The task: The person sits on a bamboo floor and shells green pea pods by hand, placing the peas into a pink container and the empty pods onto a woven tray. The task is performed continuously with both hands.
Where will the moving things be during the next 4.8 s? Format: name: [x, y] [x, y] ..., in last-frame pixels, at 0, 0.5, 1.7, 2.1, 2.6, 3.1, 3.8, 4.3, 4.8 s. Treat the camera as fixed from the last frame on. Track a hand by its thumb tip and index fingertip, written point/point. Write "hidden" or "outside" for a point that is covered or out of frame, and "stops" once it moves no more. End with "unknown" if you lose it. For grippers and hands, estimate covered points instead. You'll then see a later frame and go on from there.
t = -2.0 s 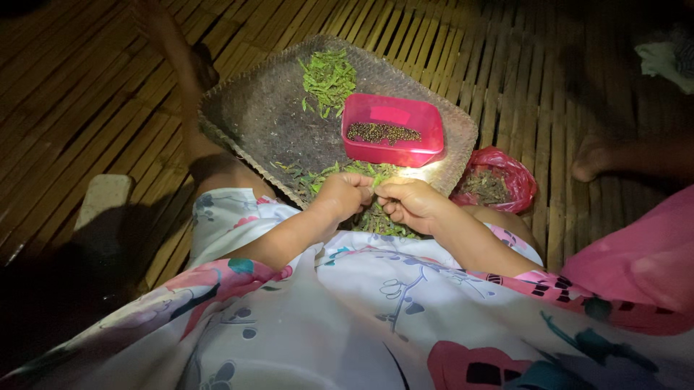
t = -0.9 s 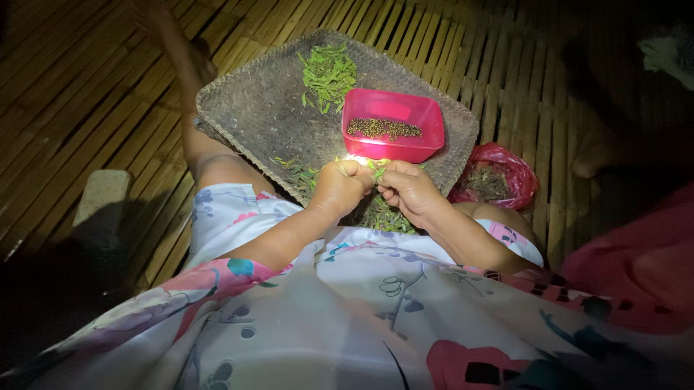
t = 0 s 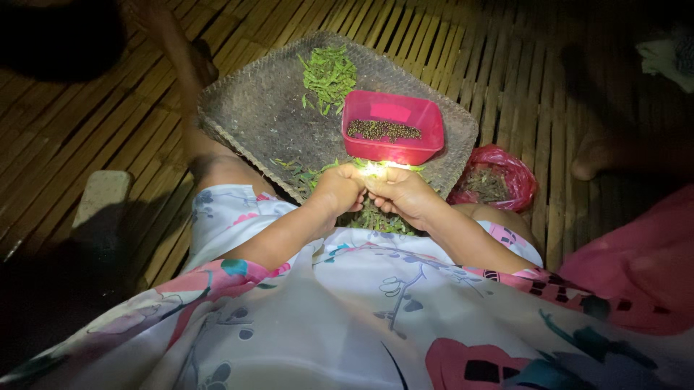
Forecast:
green pea pod: [368, 173] [367, 191] [364, 178] [366, 180] [364, 192] hidden hidden hidden hidden
left hand: [365, 181]/[368, 187] [364, 185]/[366, 188] [359, 184]/[356, 175] [362, 188]/[360, 179] [359, 189]/[352, 190] [310, 73]/[315, 75] [345, 186]/[343, 184] [355, 121]/[357, 117] [362, 178]/[359, 179]
right hand: [370, 183]/[370, 188] [373, 193]/[374, 195] [382, 183]/[376, 181] [372, 190]/[373, 188] [377, 191]/[369, 190] [386, 187]/[379, 184] [401, 113]/[394, 107] [372, 191]/[368, 182] [368, 190]/[369, 180]

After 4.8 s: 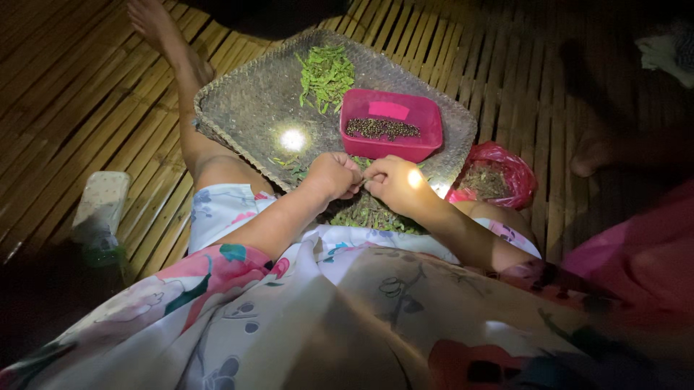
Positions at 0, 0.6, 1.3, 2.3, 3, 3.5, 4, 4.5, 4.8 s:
green pea pod: [362, 179] [374, 172] [375, 168] [365, 187] [309, 73] hidden hidden hidden hidden
left hand: [362, 176]/[359, 177] [368, 175]/[369, 170] [370, 169]/[371, 170] [367, 185]/[358, 183] [316, 77]/[303, 70] [354, 169]/[353, 174] [347, 170]/[348, 177] [360, 181]/[364, 181] [366, 185]/[368, 183]
right hand: [368, 187]/[370, 177] [380, 177]/[376, 177] [381, 169]/[381, 171] [369, 192]/[365, 187] [404, 181]/[396, 177] [375, 203]/[366, 194] [378, 208]/[376, 201] [379, 189]/[379, 190] [375, 185]/[378, 187]

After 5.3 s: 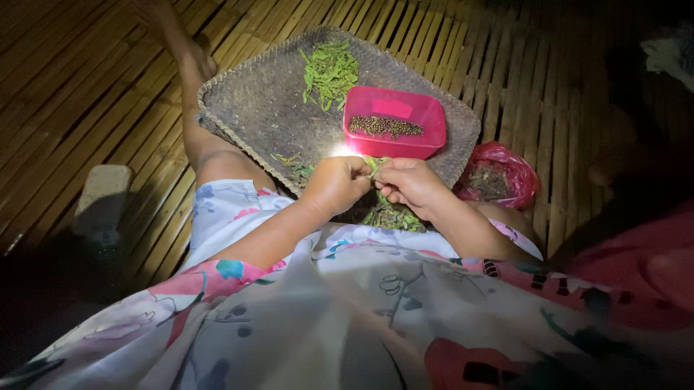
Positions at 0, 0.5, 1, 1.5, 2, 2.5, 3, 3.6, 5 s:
green pea pod: [373, 170] [375, 168] [372, 169] [364, 172] [365, 179] [363, 189] [375, 194] [366, 200] [358, 219]
left hand: [367, 183]/[367, 176] [369, 176]/[367, 174] [365, 178]/[362, 180] [362, 176]/[363, 178] [357, 180]/[360, 185] [366, 177]/[359, 178] [361, 189]/[361, 188] [361, 188]/[358, 189] [358, 203]/[361, 201]
right hand: [378, 174]/[378, 178] [378, 175]/[379, 177] [377, 176]/[381, 181] [368, 172]/[363, 176] [369, 190]/[363, 180] [371, 188]/[366, 185] [386, 178]/[379, 175] [366, 196]/[365, 197] [385, 188]/[385, 188]

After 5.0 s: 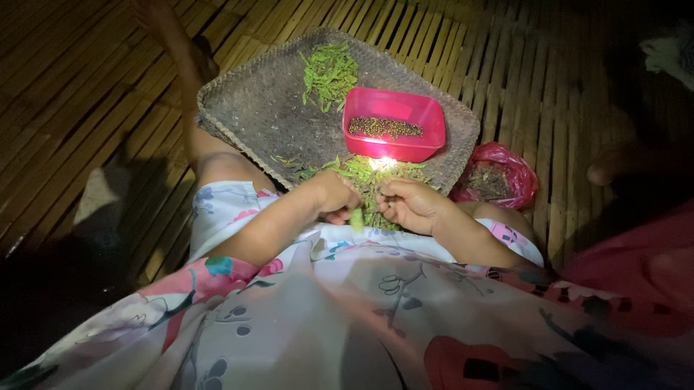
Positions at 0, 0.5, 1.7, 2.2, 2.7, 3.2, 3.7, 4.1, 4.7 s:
green pea pod: hidden hidden hidden hidden hidden [369, 187] [371, 174] [374, 171] [378, 170]
left hand: [358, 203]/[360, 201] [315, 105]/[320, 108] [354, 184]/[354, 182] [360, 192]/[356, 190] [352, 195]/[354, 195] [358, 187]/[358, 187] [370, 189]/[361, 183] [367, 184]/[368, 177] [374, 173]/[373, 174]
right hand: [384, 188]/[384, 188] [405, 174]/[402, 166] [398, 124]/[392, 124] [386, 186]/[387, 185] [380, 190]/[382, 188] [375, 195]/[377, 189] [377, 176]/[377, 177] [380, 178]/[379, 181] [382, 172]/[383, 176]

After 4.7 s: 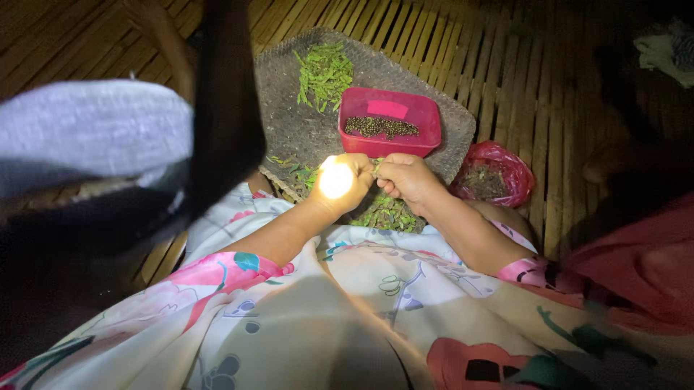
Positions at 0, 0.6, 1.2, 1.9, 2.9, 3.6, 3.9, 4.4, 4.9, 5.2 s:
left hand: [371, 171]/[370, 172] [368, 163]/[367, 169] [358, 164]/[360, 172] [363, 172]/[367, 168] [363, 182]/[360, 161] [367, 227]/[381, 224] [367, 230]/[377, 226] [366, 194]/[366, 197] [361, 186]/[364, 188] [357, 184]/[361, 182]
right hand: [380, 171]/[381, 175] [378, 169]/[378, 171] [370, 174]/[368, 175] [373, 171]/[361, 168] [374, 177]/[371, 174] [399, 179]/[396, 179] [403, 63]/[411, 42] [383, 180]/[377, 178] [386, 184]/[384, 183] [386, 182]/[384, 181]

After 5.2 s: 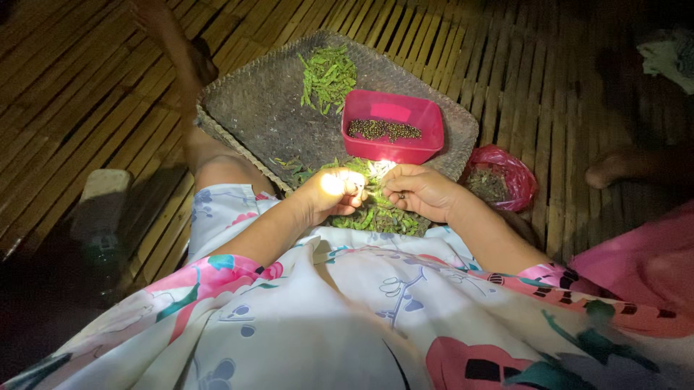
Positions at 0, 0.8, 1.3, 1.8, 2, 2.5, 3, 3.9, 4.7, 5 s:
left hand: [360, 185]/[364, 183] [360, 188]/[364, 183] [365, 190]/[366, 187] [327, 85]/[324, 104] [331, 93]/[330, 110] [358, 182]/[356, 186] [366, 192]/[361, 191] [370, 186]/[367, 185] [363, 179]/[362, 190] [363, 179]/[362, 190]
right hand: [389, 183]/[387, 183] [434, 170]/[431, 165] [424, 178]/[421, 178] [371, 222]/[361, 210] [370, 218]/[363, 212] [377, 188]/[377, 188] [376, 189]/[373, 188] [379, 183]/[379, 186] [374, 181]/[373, 184] [372, 186]/[372, 189]

